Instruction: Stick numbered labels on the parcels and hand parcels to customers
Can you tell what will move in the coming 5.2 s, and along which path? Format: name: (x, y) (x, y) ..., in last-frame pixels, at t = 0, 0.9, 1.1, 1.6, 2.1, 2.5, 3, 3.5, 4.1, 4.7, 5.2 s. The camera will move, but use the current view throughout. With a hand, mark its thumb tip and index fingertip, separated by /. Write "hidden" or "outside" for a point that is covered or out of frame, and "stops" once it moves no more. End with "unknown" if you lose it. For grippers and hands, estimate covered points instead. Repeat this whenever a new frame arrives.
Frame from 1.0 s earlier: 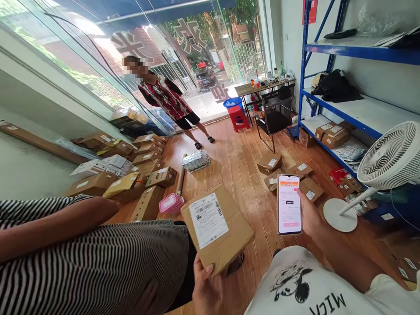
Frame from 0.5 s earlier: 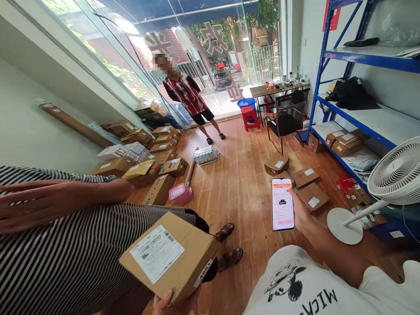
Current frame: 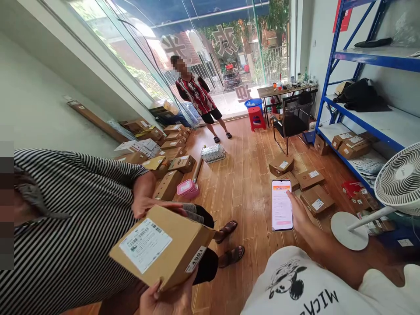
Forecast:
smartphone: (282, 205) (284, 213) (285, 215) (288, 216) (287, 216) (287, 215) (289, 210) (284, 208) (283, 209) stops
wide cardboard parcel with white label: (163, 248) (175, 181) (175, 181) (175, 181) (175, 181) (175, 181) (175, 181) (175, 181) (175, 181) (175, 181) hidden
left hand: (165, 272)/(159, 258) (268, 199)/(275, 196) (274, 194)/(279, 197) (280, 193)/(283, 200) (275, 198)/(279, 204) (282, 195)/(281, 205) (285, 242)/(282, 198) (281, 231)/(273, 197) (281, 232)/(272, 198) (283, 226)/(272, 199) (285, 239)/(276, 200)
right hand: (284, 191)/(280, 194) (289, 197)/(281, 199) (291, 198)/(283, 200) (294, 199)/(286, 200) (291, 202)/(286, 203) (292, 200)/(286, 202) (300, 200)/(288, 201) (286, 228)/(283, 204) (290, 221)/(282, 205) (285, 226)/(282, 208) (286, 216)/(283, 208)

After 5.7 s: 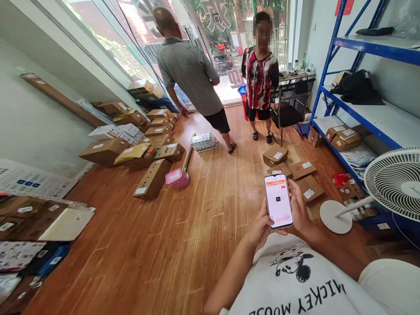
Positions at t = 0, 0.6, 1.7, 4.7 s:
right hand: (293, 196)/(286, 183) (288, 219)/(283, 193) (289, 197)/(282, 193) unknown

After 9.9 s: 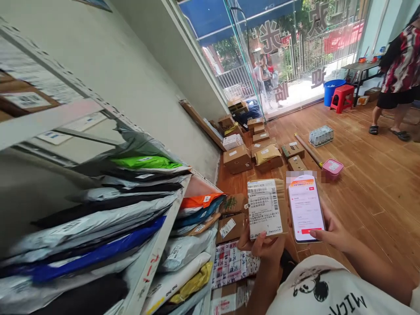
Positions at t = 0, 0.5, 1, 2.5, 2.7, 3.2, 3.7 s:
smartphone: (306, 208) (315, 204) (317, 202) (349, 188) (361, 185) (369, 162) (383, 140)
small cardboard parcel numbered 4013: (266, 208) (281, 202) (283, 197) (320, 164) (333, 154) (346, 117) (359, 97)
left hand: (278, 215)/(264, 239) (286, 212)/(273, 230) (290, 209)/(272, 226) (305, 196)/(296, 196) (312, 190)/(306, 181) (332, 150)/(322, 141) (349, 125)/(339, 116)
right hand: (308, 233)/(306, 192) (319, 226)/(315, 187) (320, 223)/(315, 186) (356, 198)/(346, 176) (368, 180)/(361, 174) (380, 150)/(372, 156) (396, 129)/(388, 139)

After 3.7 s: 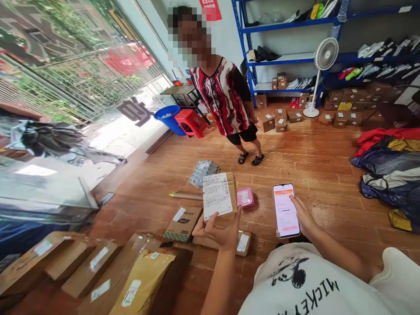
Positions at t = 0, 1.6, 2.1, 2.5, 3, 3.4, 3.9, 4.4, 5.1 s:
smartphone: (286, 211) hidden hidden hidden (243, 158) (244, 159) (244, 158) (250, 162) (248, 160)
small cardboard parcel numbered 4013: (219, 195) (125, 43) (125, 43) (125, 43) (125, 43) (125, 43) hidden hidden hidden

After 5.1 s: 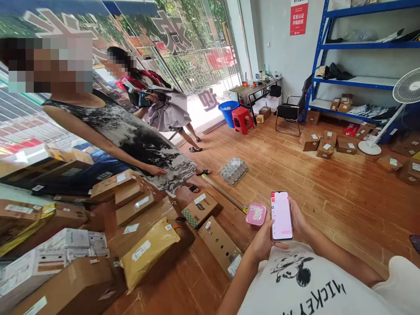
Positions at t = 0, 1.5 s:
left hand: (276, 220)/(282, 209) (279, 233)/(275, 199)

